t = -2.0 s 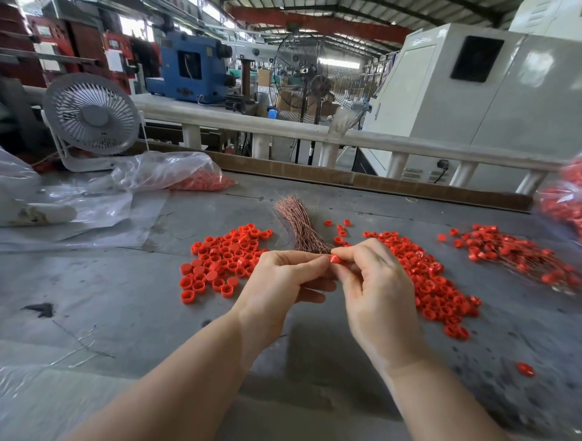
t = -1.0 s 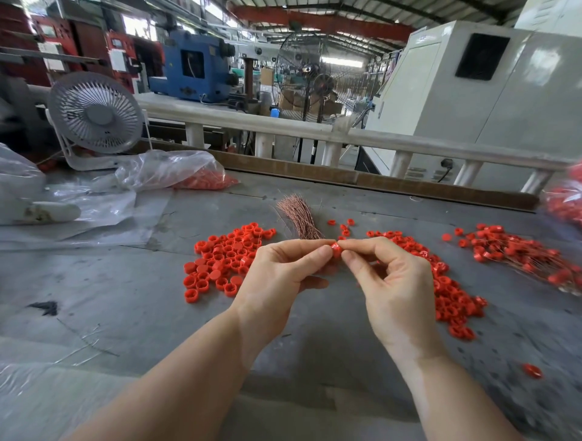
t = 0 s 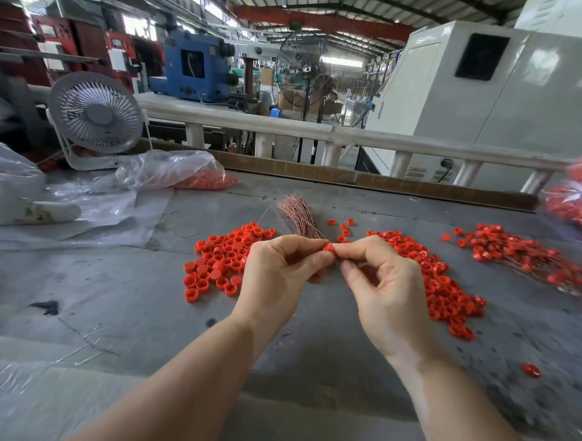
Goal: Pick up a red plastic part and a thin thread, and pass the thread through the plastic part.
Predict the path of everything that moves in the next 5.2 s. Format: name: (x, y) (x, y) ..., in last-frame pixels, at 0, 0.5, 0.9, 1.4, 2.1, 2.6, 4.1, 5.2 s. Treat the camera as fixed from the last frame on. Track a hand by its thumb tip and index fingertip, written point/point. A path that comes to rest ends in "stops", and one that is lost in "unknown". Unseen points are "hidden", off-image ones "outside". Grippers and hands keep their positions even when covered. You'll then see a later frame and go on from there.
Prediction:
red plastic cap: (328, 248) (326, 245) (328, 246) (321, 243) (340, 261) (336, 260) (339, 265) hidden
thin copper-colored thread: hidden hidden (340, 251) (338, 248) (333, 322) hidden (367, 310) hidden
left hand: (333, 255)/(336, 243) (335, 255)/(337, 240) (328, 251)/(343, 245) (324, 245)/(338, 241) (346, 266)/(359, 259) (343, 264)/(350, 260) (348, 271)/(358, 262) (343, 271)/(346, 275)
right hand: (338, 261)/(326, 251) (346, 257)/(324, 244) (356, 254)/(342, 244) (355, 253)/(345, 249) (345, 247)/(331, 243) (342, 249)/(326, 243) (343, 246)/(321, 255) (319, 258)/(308, 267)

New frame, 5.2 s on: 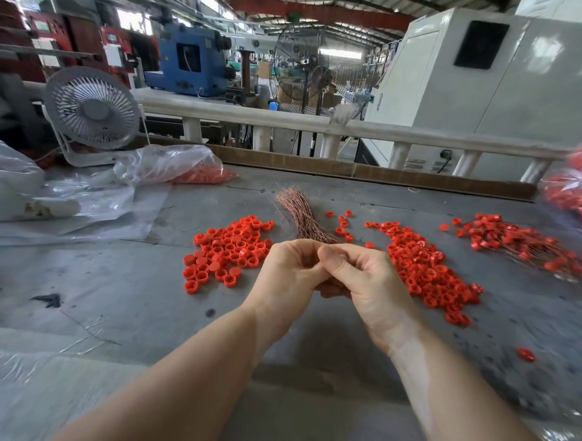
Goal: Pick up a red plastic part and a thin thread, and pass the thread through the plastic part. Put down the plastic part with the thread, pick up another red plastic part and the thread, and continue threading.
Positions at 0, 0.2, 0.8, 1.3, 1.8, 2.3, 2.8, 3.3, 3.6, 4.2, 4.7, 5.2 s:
red plastic cap: hidden hidden hidden (336, 242) (333, 243) (328, 244) (327, 244) (319, 243) (323, 246) (330, 251) (335, 254) hidden
thin copper-colored thread: hidden hidden (331, 244) (343, 240) (340, 240) (341, 236) (337, 238) (327, 247) (324, 242) (343, 249) (361, 246) hidden
left hand: (339, 260)/(343, 264) (336, 262)/(341, 264) (329, 237)/(338, 253) (336, 246)/(344, 246) (332, 246)/(340, 246) (334, 255)/(343, 235) (331, 247)/(341, 243) (314, 238)/(321, 241) (297, 227)/(306, 234) (299, 236)/(305, 245) (307, 249)/(315, 250) (312, 257)/(320, 253)
right hand: (314, 247)/(304, 256) (314, 250)/(303, 255) (325, 248)/(322, 241) (339, 242)/(336, 240) (336, 242)/(334, 239) (344, 239)/(346, 230) (338, 241)/(339, 235) (328, 249)/(327, 248) (336, 247)/(335, 254) (348, 254)/(346, 247) (384, 252)/(374, 233) (424, 232)/(432, 211)

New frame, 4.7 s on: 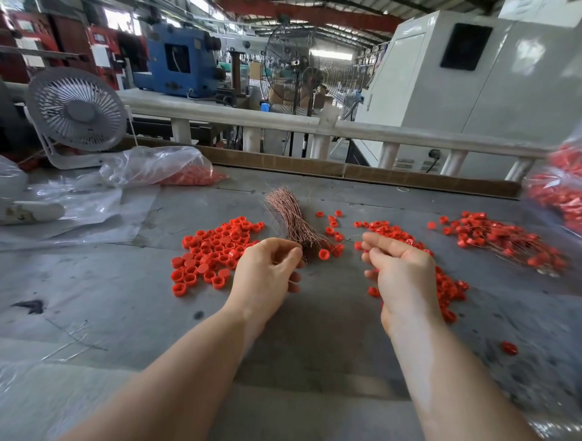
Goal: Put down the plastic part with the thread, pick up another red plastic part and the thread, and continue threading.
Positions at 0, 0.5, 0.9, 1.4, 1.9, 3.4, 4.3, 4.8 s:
red plastic cap: hidden hidden hidden hidden hidden (280, 268) (302, 284) hidden
left hand: (296, 250)/(304, 250) (301, 257)/(309, 253) (307, 266)/(314, 264) (311, 269)/(318, 267) (303, 265)/(310, 261) (281, 256)/(287, 242) (316, 258)/(325, 253) (309, 255)/(318, 256)
right hand: (372, 250)/(362, 232) (411, 230)/(418, 210) (466, 236)/(468, 223) (446, 255)/(450, 244) (338, 255)/(325, 247) (340, 260)/(326, 254) (326, 259)/(320, 241) (325, 267)/(306, 254)

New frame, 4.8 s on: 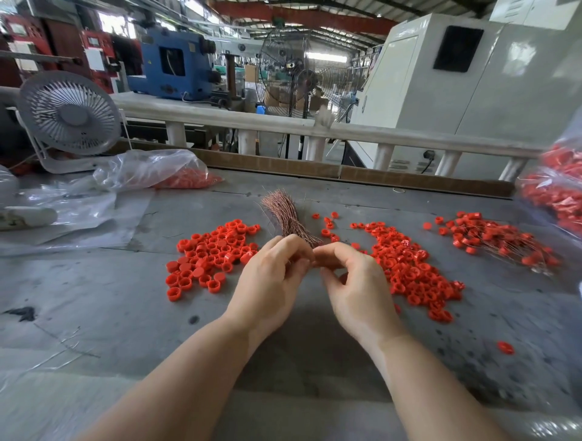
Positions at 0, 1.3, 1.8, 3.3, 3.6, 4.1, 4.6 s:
thin copper-colored thread: (314, 261) (361, 228) (368, 223) (304, 283) (328, 285) (337, 260) (343, 244)
left hand: (305, 258)/(314, 258) (307, 272)/(314, 250) (305, 267)/(307, 236) (305, 273)/(304, 234) (305, 267)/(303, 233) (302, 267)/(305, 254) (323, 268)/(335, 252)
right hand: (321, 269)/(302, 256) (360, 234)/(348, 223) (377, 226)/(367, 212) (305, 295)/(300, 308) (326, 290)/(317, 300) (383, 232)/(379, 224) (359, 237)/(348, 230)

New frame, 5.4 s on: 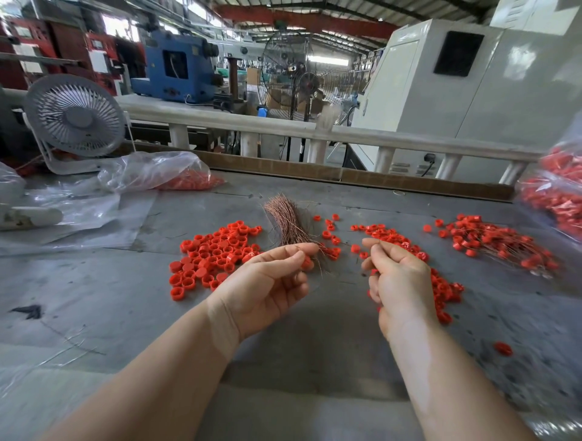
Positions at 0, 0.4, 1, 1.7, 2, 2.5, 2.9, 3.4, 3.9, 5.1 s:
red plastic cap: (306, 264) (304, 261) (298, 258) hidden hidden hidden hidden hidden hidden (280, 273)
thin copper-colored thread: (344, 242) (344, 241) (336, 238) (311, 243) (309, 259) (322, 260) (323, 274) (321, 261) (317, 268) hidden
left hand: (308, 259)/(323, 250) (305, 256)/(317, 250) (298, 249)/(309, 244) (298, 243)/(310, 242) (305, 247)/(318, 247) (319, 254)/(334, 250) (319, 257)/(334, 254) (317, 256)/(332, 253) (317, 255)/(326, 255) (276, 236)/(278, 241)
right hand: (371, 247)/(360, 242) (376, 246)/(366, 239) (365, 243)/(354, 234) (326, 245)/(320, 253) (304, 266)/(305, 274) (322, 259)/(323, 269) (316, 262)/(324, 269) (317, 267)/(321, 276) (308, 268)/(317, 283) (399, 227)/(379, 237)

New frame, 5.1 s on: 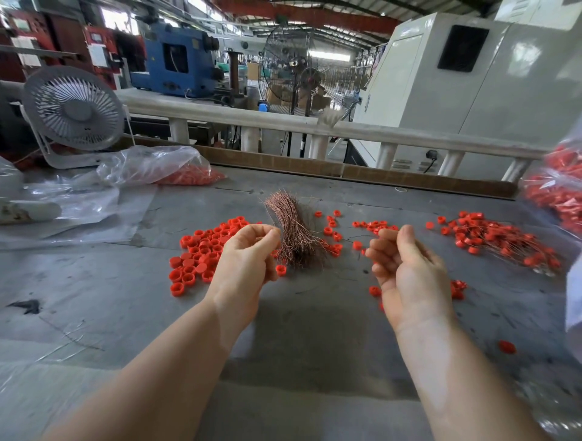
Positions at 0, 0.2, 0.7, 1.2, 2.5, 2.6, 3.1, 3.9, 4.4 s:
red plastic cap: (281, 269) (282, 269) (285, 269) hidden (291, 296) (289, 299) hidden hidden hidden
thin copper-colored thread: hidden hidden hidden (316, 256) (315, 274) (315, 275) (320, 272) (313, 255) (316, 258)
left hand: (277, 231)/(279, 236) (303, 247)/(306, 253) (293, 242)/(296, 245) (309, 250)/(315, 255) (308, 251)/(319, 251) (309, 250)/(315, 249) (308, 246)/(310, 250) (296, 236)/(309, 242) (309, 241)/(310, 251)
right hand: (402, 223)/(382, 233) (380, 240)/(371, 237) (359, 248)/(357, 229) (316, 263)/(311, 261) (319, 259)/(313, 261) (319, 258)/(313, 260) (323, 256)/(317, 258) (322, 257)/(316, 261) (317, 260)/(316, 267)

